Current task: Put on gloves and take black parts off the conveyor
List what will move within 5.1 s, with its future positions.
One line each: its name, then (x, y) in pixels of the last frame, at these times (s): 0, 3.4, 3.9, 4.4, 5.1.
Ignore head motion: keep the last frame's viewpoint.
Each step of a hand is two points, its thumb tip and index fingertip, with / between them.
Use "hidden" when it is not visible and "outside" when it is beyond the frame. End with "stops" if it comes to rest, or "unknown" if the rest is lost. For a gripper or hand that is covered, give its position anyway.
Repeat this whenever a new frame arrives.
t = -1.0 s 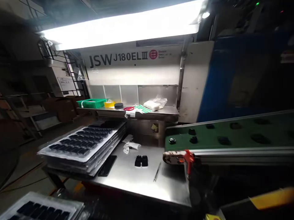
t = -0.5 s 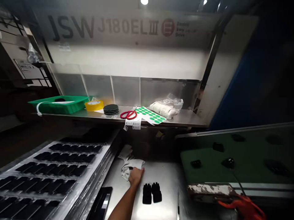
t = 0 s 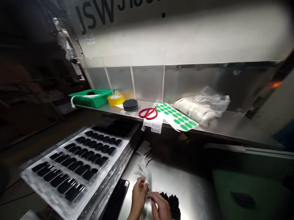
right hand: (151, 199)/(147, 200) (180, 183)/(177, 167) (195, 178)/(183, 162) (174, 168)/(182, 160) (187, 179)/(191, 188)

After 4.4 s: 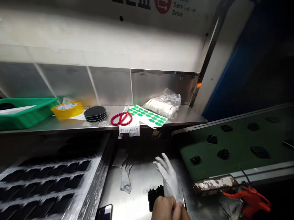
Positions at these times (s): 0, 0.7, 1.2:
left hand: (183, 205)/outside outside (129, 195)/(127, 191)
right hand: (160, 164)/(163, 155) (172, 168)/(177, 173) (123, 187)/(125, 183)

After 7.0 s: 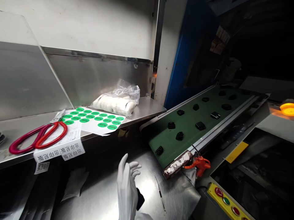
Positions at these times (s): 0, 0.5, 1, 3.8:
black plastic part: (159, 150) (154, 156) outside (196, 196)
left hand: (130, 165)/(129, 157) (158, 155)/(157, 155) outside (182, 192)/(181, 184)

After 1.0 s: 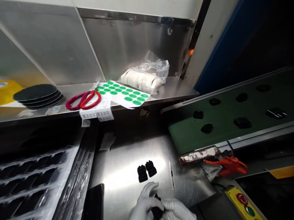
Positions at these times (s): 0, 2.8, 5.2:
black plastic part: (157, 208) (227, 195) hidden
black plastic part: (207, 128) (207, 128) (210, 121)
left hand: (160, 211)/(162, 199) (203, 181)/(201, 173) (208, 124)/(220, 117)
right hand: (159, 200)/(155, 205) (205, 186)/(197, 179) (237, 167)/(225, 159)

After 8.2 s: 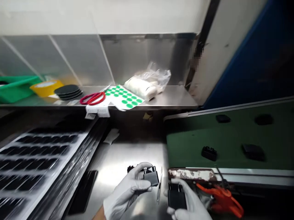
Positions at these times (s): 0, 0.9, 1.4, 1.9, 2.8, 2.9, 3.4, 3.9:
black plastic part: hidden (143, 199) (143, 200) (138, 199) (135, 201) (136, 202) (132, 204) (129, 210)
black plastic part: (151, 177) (126, 202) (126, 199) (120, 198) (118, 201) (118, 201) (116, 205) (114, 209)
left hand: (151, 189)/(153, 167) outside/(129, 187) (119, 219)/(132, 191) (113, 218)/(127, 191) outside/(124, 192) outside/(123, 193) outside/(123, 195) outside/(122, 197)

